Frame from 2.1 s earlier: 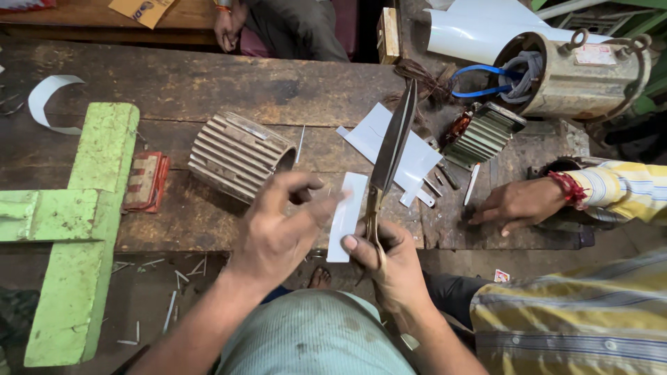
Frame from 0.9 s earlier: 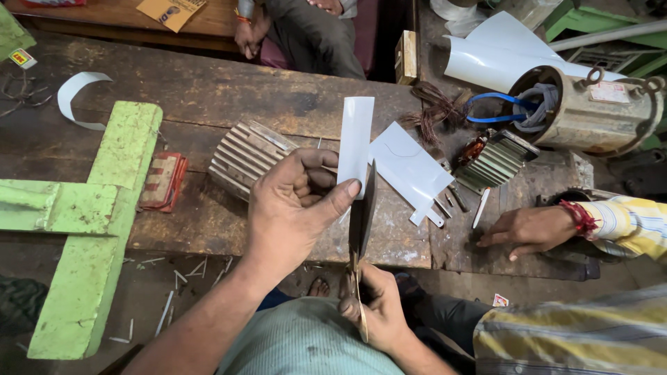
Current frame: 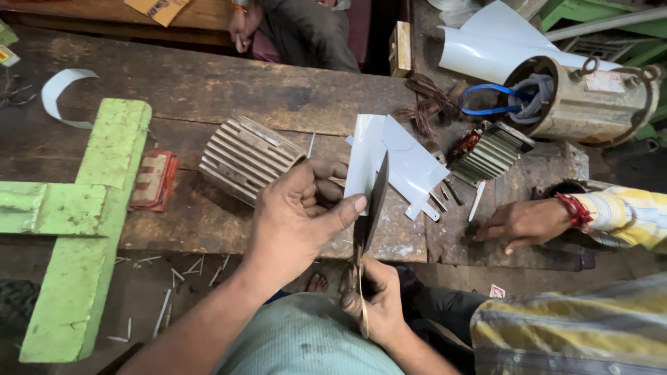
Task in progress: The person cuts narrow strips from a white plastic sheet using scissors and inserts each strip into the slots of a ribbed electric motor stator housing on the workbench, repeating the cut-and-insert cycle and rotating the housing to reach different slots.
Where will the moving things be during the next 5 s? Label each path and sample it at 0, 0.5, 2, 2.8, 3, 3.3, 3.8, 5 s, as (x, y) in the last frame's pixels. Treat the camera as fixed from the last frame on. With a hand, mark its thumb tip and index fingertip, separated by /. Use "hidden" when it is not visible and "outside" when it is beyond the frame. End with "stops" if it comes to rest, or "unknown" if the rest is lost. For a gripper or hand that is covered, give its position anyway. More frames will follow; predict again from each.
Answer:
large brass-handled scissors: (364, 237) (364, 235) (385, 227) stops
narrow white plastic strip: (364, 162) (366, 163) (299, 244) (288, 207) (287, 206) (285, 204) hidden hidden
left hand: (359, 203)/(348, 173) (361, 203)/(353, 173) (295, 246)/(279, 225) (218, 255)/(211, 246) (219, 257)/(211, 248) (210, 245)/(202, 239) (182, 162)/(178, 161) (190, 154)/(190, 151)
right hand: (346, 303)/(347, 290) (337, 294)/(350, 290) (299, 259)/(297, 226) (280, 207)/(286, 194) (276, 205)/(284, 199) (286, 215)/(291, 205) (278, 210)/(288, 199) (262, 232)/(271, 218)

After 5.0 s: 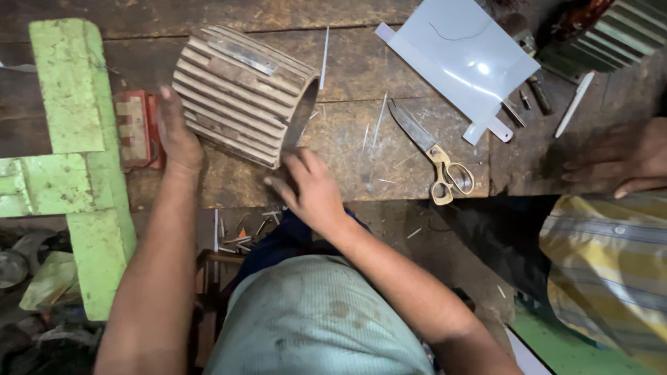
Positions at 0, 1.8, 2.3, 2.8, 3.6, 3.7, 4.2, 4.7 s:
ribbed beige stator housing: (245, 96) hidden hidden (250, 92) (235, 117) stops
right hand: (280, 178)/(287, 160) (298, 184)/(301, 179) (304, 167)/(306, 160) (290, 135)/(297, 121) (282, 139)/(286, 125) (282, 138)/(287, 127) (282, 139)/(284, 125) (282, 131)/(288, 124)

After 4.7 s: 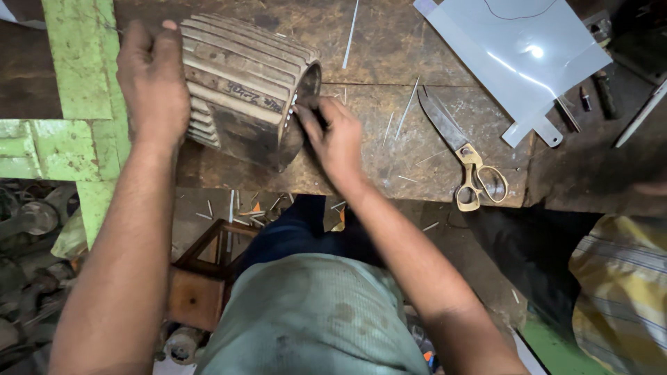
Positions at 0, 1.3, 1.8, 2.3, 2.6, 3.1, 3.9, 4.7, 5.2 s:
large brass-handled scissors: (466, 153) (466, 153) (468, 149) (473, 148) (472, 147) (460, 161) (506, 122) (453, 203) (466, 231)
ribbed beige stator housing: (248, 92) (250, 56) (253, 49) stops
narrow white plastic strip with folded end: hidden hidden hidden hidden hidden (236, 88) (381, 123) (493, 15) (522, 24)
left hand: (167, 30)/(163, 57) (242, 42)/(256, 42) (225, 29)/(229, 26) (229, 38)/(232, 39) (235, 41)/(245, 43) (177, 104)/(173, 96) (391, 184)/(388, 162) (455, 175)/(432, 170) (482, 181)/(474, 49)
right hand: (299, 112)/(306, 104) (308, 130)/(318, 107) (447, 166)/(470, 157) (472, 184)/(487, 170) (474, 192)/(491, 168) (448, 197)/(454, 198) (437, 210)/(444, 192) (424, 304)/(427, 252) (440, 335)/(440, 266)

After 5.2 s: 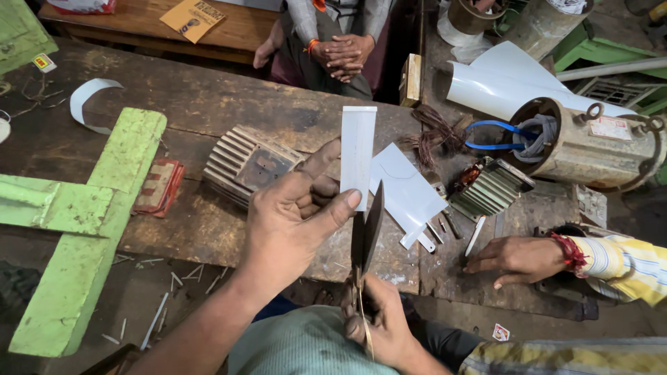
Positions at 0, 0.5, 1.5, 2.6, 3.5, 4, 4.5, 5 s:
large brass-handled scissors: (362, 260) (363, 259) (378, 259) (380, 267) (378, 246) (376, 252) stops
narrow white plastic strip with folded end: (356, 157) (358, 160) (384, 179) (388, 221) (369, 239) (331, 263) (293, 244) (287, 215)
left hand: (352, 200)/(348, 163) (354, 202)/(348, 159) (373, 218)/(356, 219) (385, 194)/(379, 188) (370, 214)/(363, 207) (313, 265)/(313, 257) (263, 254)/(258, 239) (229, 272)/(225, 259)
right hand: (347, 327)/(353, 307) (339, 322)/(352, 307) (348, 310)/(361, 304) (351, 320)/(361, 311) (358, 288)/(372, 287) (343, 271)/(347, 252) (288, 252)/(290, 240) (278, 213)/(285, 206)

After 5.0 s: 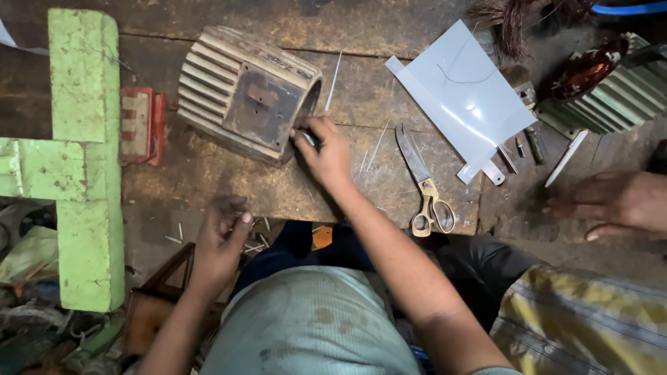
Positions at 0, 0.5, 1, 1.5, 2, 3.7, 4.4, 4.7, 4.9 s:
ribbed beige stator housing: (250, 95) (250, 95) (250, 95) (250, 95) (249, 97) hidden (245, 100) (245, 116) (220, 120)
left hand: (248, 217)/(242, 202) (242, 214)/(237, 199) (161, 122)/(161, 108) (162, 87)/(194, 83) (157, 81)/(173, 82) unknown
right hand: (296, 136)/(304, 125) (307, 147)/(317, 126) (299, 142)/(309, 130) (299, 150)/(296, 134) (297, 161)/(288, 131) (317, 197)/(310, 186) (328, 180)/(321, 172) (347, 159)/(342, 160) (356, 153)/(352, 162)

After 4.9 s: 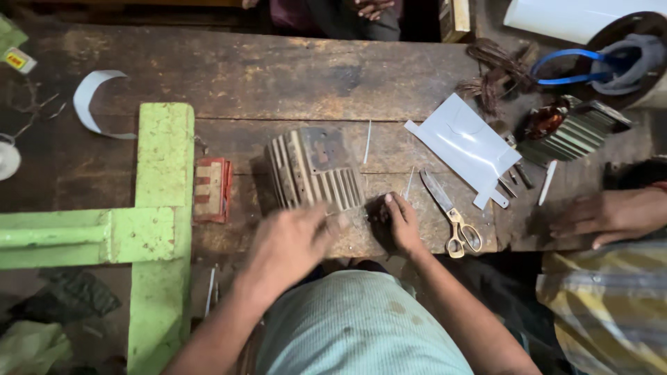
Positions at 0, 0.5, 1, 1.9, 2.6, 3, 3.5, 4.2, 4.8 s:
ribbed beige stator housing: (315, 175) (314, 166) (287, 116) (248, 66) (224, 47) (232, 65) (246, 80) (280, 92) hidden
flat white plastic sheet: (467, 145) (467, 145) (467, 145) (467, 145) (467, 145) (467, 145) (467, 145) (467, 145) (467, 125)
left hand: (333, 230)/(323, 218) (339, 199)/(351, 169) (298, 79)/(279, 59) (296, 98)/(291, 83) (245, 100)/(225, 86) (238, 102)/(215, 99) (243, 117)/(216, 101) (430, 241)/(441, 208) (476, 205)/(475, 172)
right hand: (386, 198)/(381, 206) (386, 203)/(382, 211) (382, 204)/(383, 207) (387, 208)/(386, 214) (382, 211)/(383, 213) (379, 207)/(379, 212) (391, 217)/(396, 216) (478, 205)/(486, 187) (553, 238)/(574, 229)

